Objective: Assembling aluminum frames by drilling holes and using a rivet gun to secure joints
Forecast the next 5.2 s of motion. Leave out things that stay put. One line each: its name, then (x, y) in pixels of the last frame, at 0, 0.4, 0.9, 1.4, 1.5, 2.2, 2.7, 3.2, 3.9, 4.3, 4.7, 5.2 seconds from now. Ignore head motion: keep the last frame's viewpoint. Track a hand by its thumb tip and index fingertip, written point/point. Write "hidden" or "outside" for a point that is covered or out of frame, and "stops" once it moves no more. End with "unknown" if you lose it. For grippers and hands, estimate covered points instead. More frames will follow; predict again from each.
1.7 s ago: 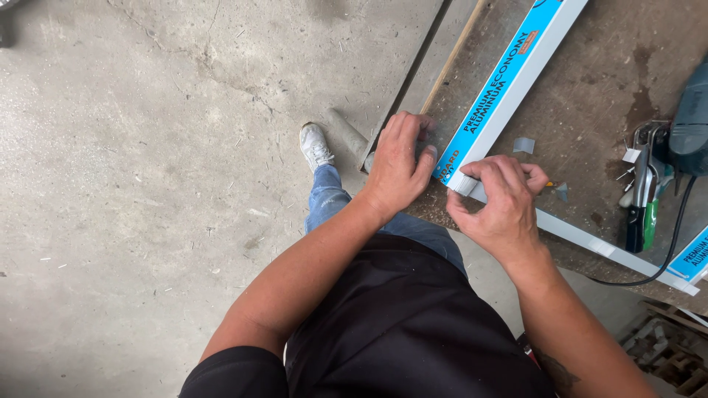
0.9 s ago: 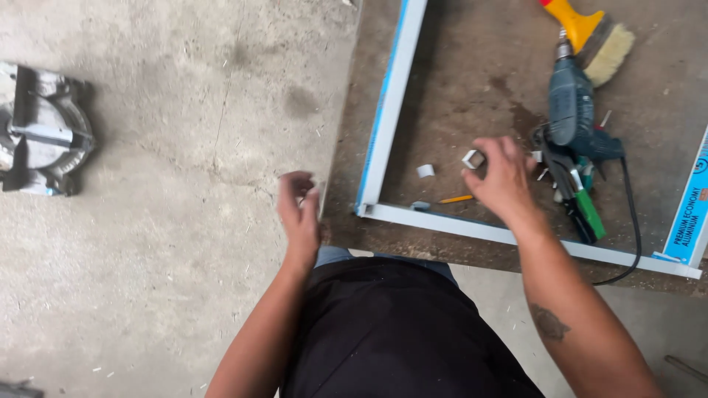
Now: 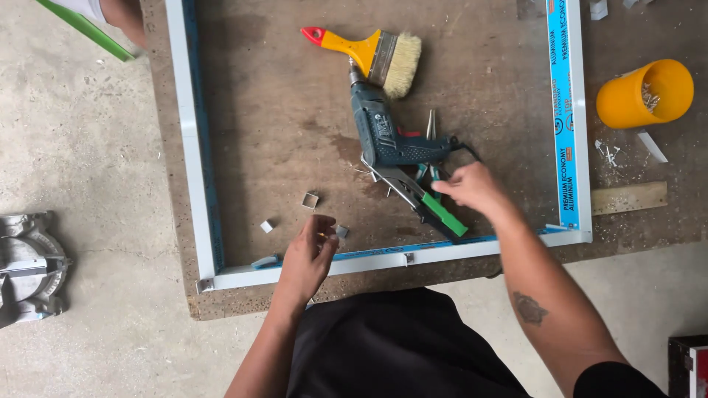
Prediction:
rivet gun with green handle: (418, 197) (407, 186) (275, 254) outside outside (128, 370) (128, 392) (165, 393) (151, 386) (151, 389) (143, 391) (124, 393)
thin silver blind rivet: hidden hidden hidden hidden hidden hidden hidden (229, 238) outside outside outside outside
left hand: (336, 236)/(334, 222) (357, 230)/(357, 221) (338, 273)/(331, 241) outside outside outside outside outside outside outside outside outside
right hand: (436, 187)/(450, 190) (423, 221)/(436, 198) (345, 298)/(324, 254) (385, 192)/(400, 196) (386, 192)/(396, 195) (414, 198)/(423, 198) (401, 192)/(401, 192) (230, 237)/(229, 238) outside outside outside outside

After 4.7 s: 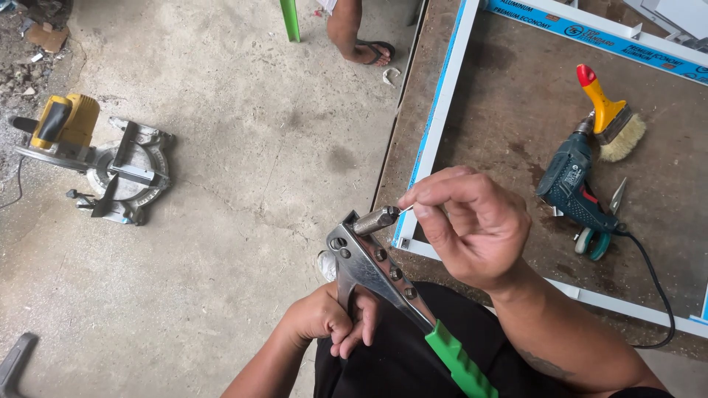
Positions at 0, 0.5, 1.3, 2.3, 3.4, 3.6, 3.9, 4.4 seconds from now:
rivet gun with green handle: (400, 294) (388, 289) (398, 233) (473, 260) (461, 259) (469, 257) (462, 253) (451, 248)
thin silver blind rivet: (408, 208) (394, 199) (466, 176) (413, 240) hidden hidden hidden hidden
left hand: (336, 341)/(368, 340) (320, 331)/(351, 334) (395, 293)/(398, 300) (404, 243)/(392, 237) (402, 244)/(393, 238) stops
right hand: (421, 204)/(425, 198) (407, 193)/(417, 189) (416, 267)/(418, 216) (503, 284)/(470, 279) (484, 280)/(467, 278) (492, 277)/(468, 273) (451, 273)/(465, 265) (444, 264)/(466, 264)

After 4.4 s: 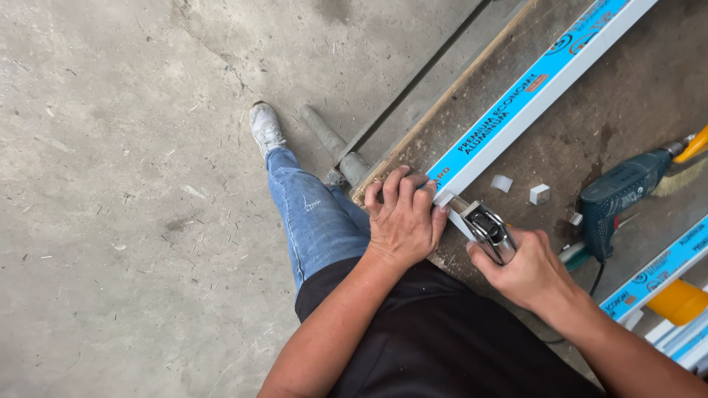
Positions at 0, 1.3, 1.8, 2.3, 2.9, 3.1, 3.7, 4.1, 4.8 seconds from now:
rivet gun with green handle: (491, 234) (498, 250) (499, 240) (492, 241) (498, 255) (498, 255) (496, 248) (498, 249) (499, 234)
right hand: (471, 248)/(500, 263) (506, 295)/(477, 257) (469, 253)/(495, 265) (459, 268)/(487, 274) (499, 297)/(486, 278) (498, 290)/(517, 287) (494, 288)/(512, 280) (474, 279)/(484, 278) (478, 254)/(499, 265)

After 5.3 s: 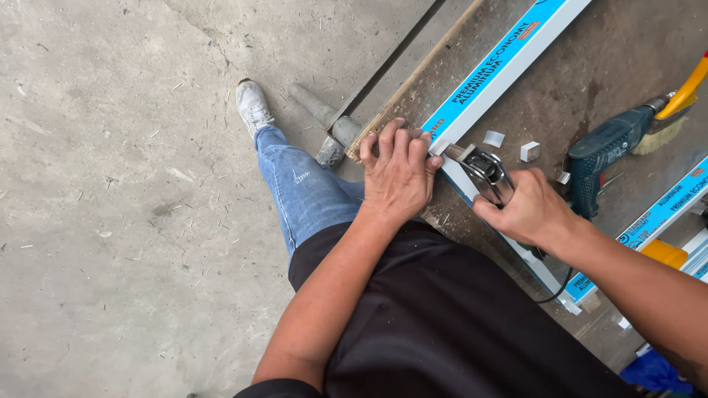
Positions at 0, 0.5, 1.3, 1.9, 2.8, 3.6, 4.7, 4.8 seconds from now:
rivet gun with green handle: (492, 184) (519, 193) (552, 147) (545, 140) stops
small square aluminum tube piece: (530, 151) (530, 151) hidden hidden (493, 152) (453, 147) stops
left hand: (444, 158)/(425, 139) (446, 157)/(425, 138) (406, 160)/(421, 148) (369, 114)/(371, 100) (390, 115)/(401, 103) (422, 148)/(425, 135) (226, 182)/(220, 172) (223, 204)/(217, 195)
right hand: (475, 199)/(506, 211) (489, 196)/(510, 220) (540, 142)/(558, 128) (542, 186)/(555, 174) (503, 153)/(503, 153) (465, 152)/(464, 141) (442, 158)/(463, 142) (444, 153)/(465, 140)

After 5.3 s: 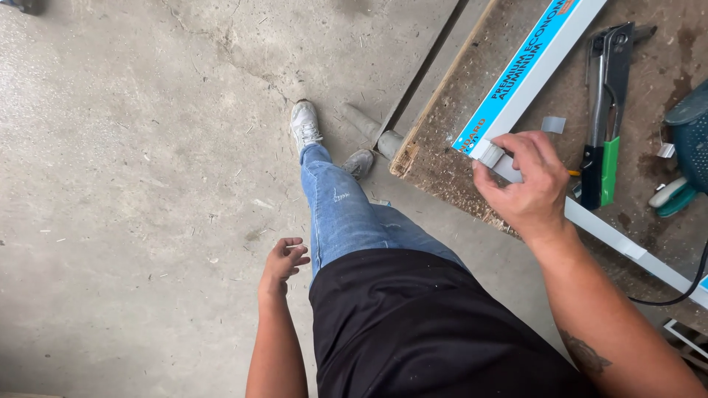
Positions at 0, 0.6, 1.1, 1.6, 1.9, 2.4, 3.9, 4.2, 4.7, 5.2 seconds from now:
small square aluminum tube piece: (488, 154) (489, 153) (489, 154) (489, 154) (489, 154) (487, 155) (487, 153) (499, 158) (638, 145) (624, 156)
left hand: (303, 247)/(299, 240) (298, 248)/(296, 240) (298, 248)/(296, 241) (296, 249)/(297, 244) (295, 250)/(296, 245) (297, 251)/(298, 246) (303, 249)/(300, 241) (298, 249)/(296, 239) (454, 175)/(458, 172) (494, 144)/(496, 152)
right hand: (477, 158)/(496, 142) (479, 158)/(497, 142) (481, 158)/(497, 142) (490, 159)/(495, 144) (490, 160)/(495, 143) (487, 160)/(493, 143) (479, 156)/(496, 142) (486, 166)/(502, 145) (624, 148)/(637, 149) (698, 163)/outside

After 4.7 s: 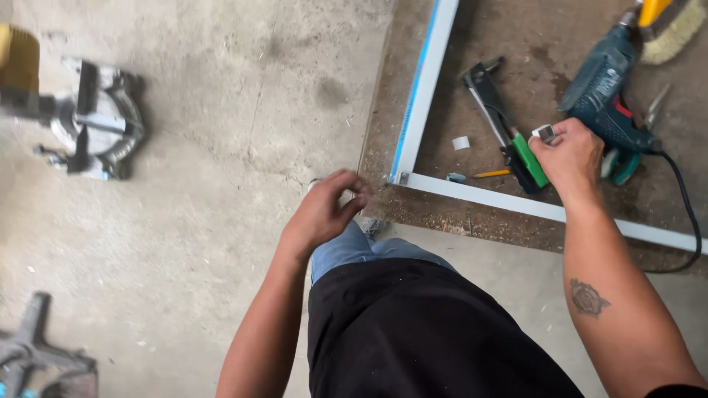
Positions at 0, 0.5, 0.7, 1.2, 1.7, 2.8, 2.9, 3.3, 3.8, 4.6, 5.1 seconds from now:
teal corded electric drill: (601, 88) (601, 88) (590, 97) (588, 102) (591, 81) hidden hidden (450, 227) (446, 213) (418, 222) (421, 200)
left hand: (364, 199)/(366, 196) (395, 170)/(396, 176) (384, 158)/(399, 172) (384, 180)/(405, 174) (389, 162)/(407, 177) (393, 170)/(396, 174) (394, 166)/(397, 172) (389, 164)/(395, 168) (380, 158)/(396, 167) stops
right hand: (536, 139)/(549, 136) (588, 133)/(657, 90) (577, 138)/(629, 93) (583, 140)/(623, 99) (557, 116)/(644, 44) unknown

